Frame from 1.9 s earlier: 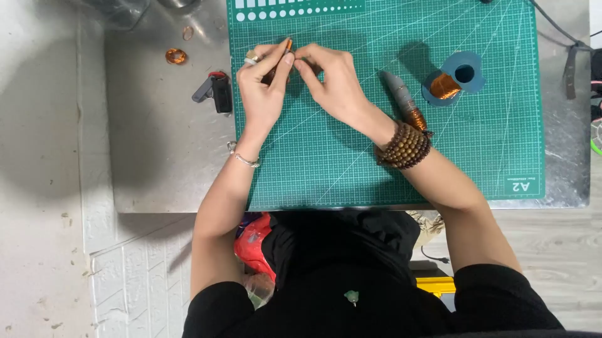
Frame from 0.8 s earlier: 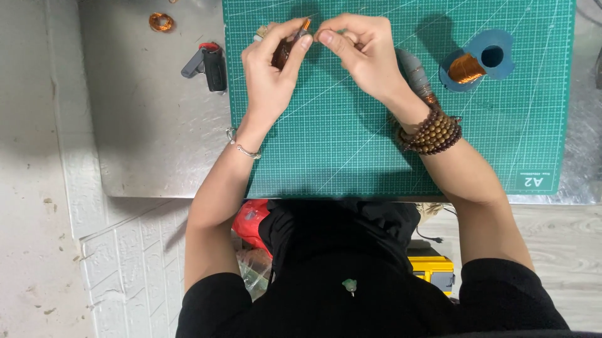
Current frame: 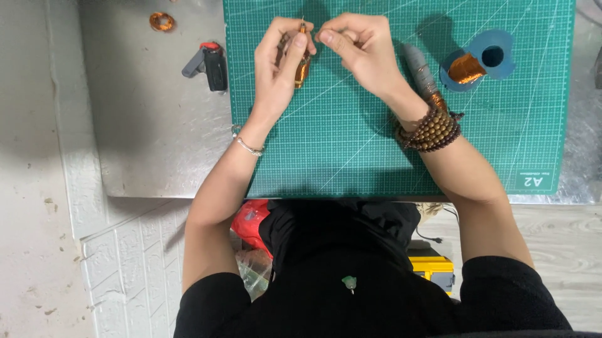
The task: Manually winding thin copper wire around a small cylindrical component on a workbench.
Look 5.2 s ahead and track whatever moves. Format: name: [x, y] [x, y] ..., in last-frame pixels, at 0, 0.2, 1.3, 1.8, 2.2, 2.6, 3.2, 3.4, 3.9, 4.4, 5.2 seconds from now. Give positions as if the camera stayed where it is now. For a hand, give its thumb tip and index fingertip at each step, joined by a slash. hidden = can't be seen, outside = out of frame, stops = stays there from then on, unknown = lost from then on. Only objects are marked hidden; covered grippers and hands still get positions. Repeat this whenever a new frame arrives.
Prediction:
small copper-wound cylindrical component: [302, 61] [301, 63] [300, 64] [302, 64] [299, 53] [303, 61] [304, 62] [304, 63] [303, 66] [306, 69] [291, 73]
left hand: [304, 37]/[312, 32] [304, 37]/[313, 29] [305, 42]/[311, 39] [307, 41]/[305, 35] [306, 38]/[313, 33] [305, 42]/[313, 33] [307, 41]/[307, 34] [306, 40]/[307, 31] [310, 44]/[307, 37] [309, 44]/[310, 36] [281, 48]/[283, 42]
right hand: [321, 33]/[316, 41] [321, 33]/[316, 43] [313, 45]/[311, 50] [316, 41]/[314, 45] [316, 39]/[312, 41] [317, 38]/[316, 41] [312, 49]/[309, 50] [315, 45]/[311, 46] [317, 39]/[315, 45] [316, 41]/[318, 46] [292, 46]/[289, 48]

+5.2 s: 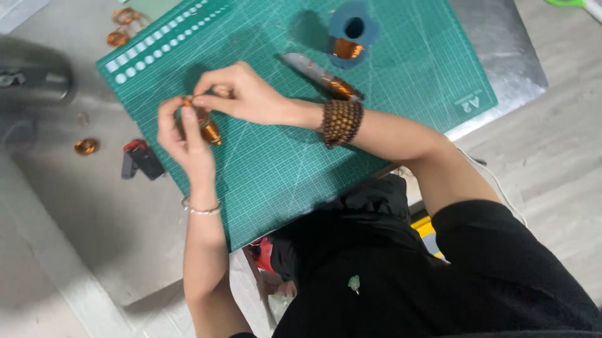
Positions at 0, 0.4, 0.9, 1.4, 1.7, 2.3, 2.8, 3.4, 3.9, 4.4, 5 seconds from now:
small copper-wound cylindrical component: [205, 124] [232, 112] [235, 113] [232, 115] [232, 119] [230, 115] [236, 110] [231, 114] stops
thin copper wire strand: hidden hidden hidden hidden [235, 88] [238, 90] [239, 88] [239, 91] [241, 86] [242, 83] [247, 81]
left hand: [186, 108]/[189, 101] [219, 92]/[228, 89] [230, 93]/[236, 91] [225, 94]/[234, 93] [229, 97]/[234, 91] [237, 98]/[231, 90] [235, 97]/[239, 83] [230, 95]/[223, 91] [229, 95]/[223, 85] [223, 95]/[225, 84] [217, 95]/[226, 87]
right hand: [193, 103]/[193, 105] [230, 90]/[228, 93] [240, 92]/[241, 96] [239, 93]/[240, 96] [237, 90]/[239, 96] [239, 90]/[242, 96] [239, 90]/[241, 93] [240, 92]/[243, 95] [243, 86]/[244, 89] [246, 83]/[246, 86] [251, 80]/[251, 84]

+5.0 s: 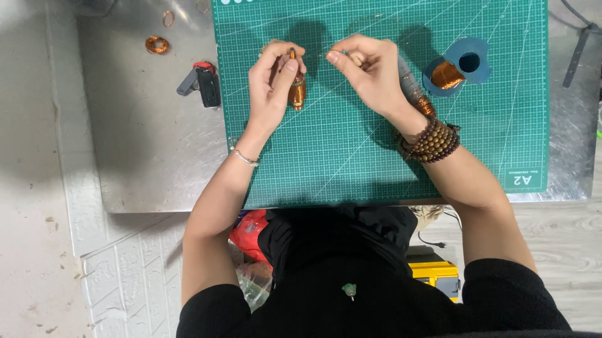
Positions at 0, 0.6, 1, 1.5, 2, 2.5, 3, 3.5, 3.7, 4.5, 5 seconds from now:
thin copper wire strand: [324, 54] [328, 48] [323, 50] [306, 57] [311, 56] [311, 57] stops
left hand: [295, 60]/[304, 53] [293, 57]/[300, 53] [294, 56]/[295, 57] [302, 58]/[298, 59] [305, 63]/[301, 51] [304, 63]/[311, 51] [301, 65]/[314, 53] [305, 67]/[319, 49] [314, 71]/[318, 42] [308, 65]/[315, 47] [318, 68]/[316, 51]
right hand: [329, 55]/[327, 58] [336, 45]/[334, 49] [333, 44]/[336, 50] [305, 58]/[305, 63] [314, 56]/[312, 59] [315, 56]/[315, 60] [314, 58]/[314, 62] [313, 60]/[310, 59] [314, 61]/[309, 59] [318, 57]/[314, 62] [318, 56]/[316, 60]

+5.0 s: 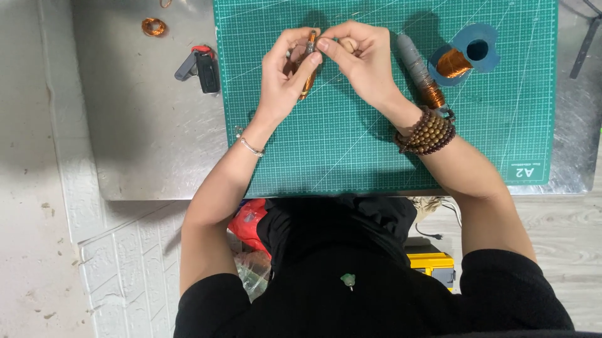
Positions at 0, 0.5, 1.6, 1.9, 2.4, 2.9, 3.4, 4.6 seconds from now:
thin copper wire strand: [318, 39] [320, 40] [325, 32] [326, 33] [330, 28] [324, 34] [322, 40] [318, 46]
left hand: [320, 53]/[319, 35] [312, 51]/[315, 29] [307, 51]/[318, 34] [307, 48]/[320, 32] [318, 52]/[313, 41] [313, 54]/[314, 36] [313, 55]/[316, 41] [305, 49]/[314, 56]

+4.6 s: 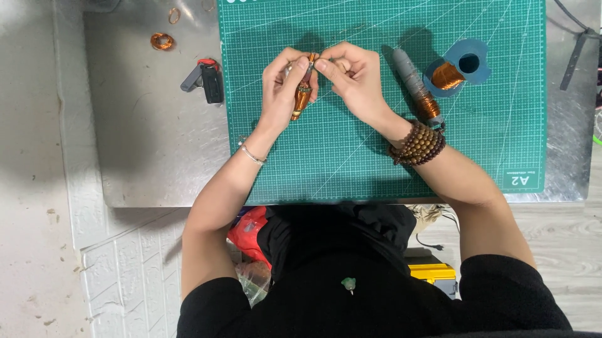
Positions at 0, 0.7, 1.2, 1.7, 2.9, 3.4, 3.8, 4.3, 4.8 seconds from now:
left hand: [307, 61]/[315, 68] [316, 68]/[320, 52] [310, 63]/[318, 46] [315, 66]/[320, 49] [310, 63]/[315, 58] [306, 65]/[311, 62] stops

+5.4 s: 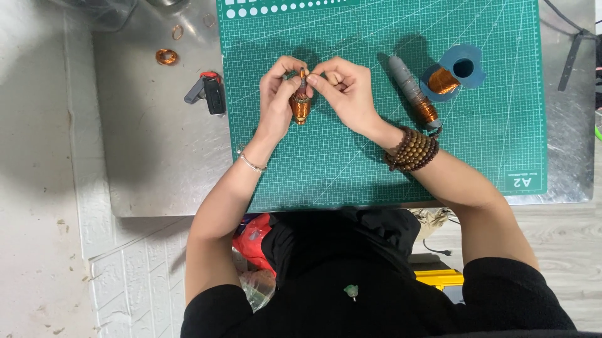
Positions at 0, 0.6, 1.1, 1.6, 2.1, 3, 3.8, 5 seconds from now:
thin copper wire strand: [309, 74] [318, 68] [317, 68] [322, 65] [320, 66] [328, 58] [318, 71] [317, 71]
left hand: [301, 76]/[305, 76] [313, 76]/[316, 64] [310, 73]/[317, 63] [317, 79]/[317, 61] [316, 80]/[314, 59] [308, 74]/[311, 74] stops
right hand: [308, 78]/[310, 79] [315, 71]/[317, 72] [316, 71]/[319, 76] [320, 69]/[323, 75] [321, 68]/[323, 73] [317, 72]/[319, 76] stops

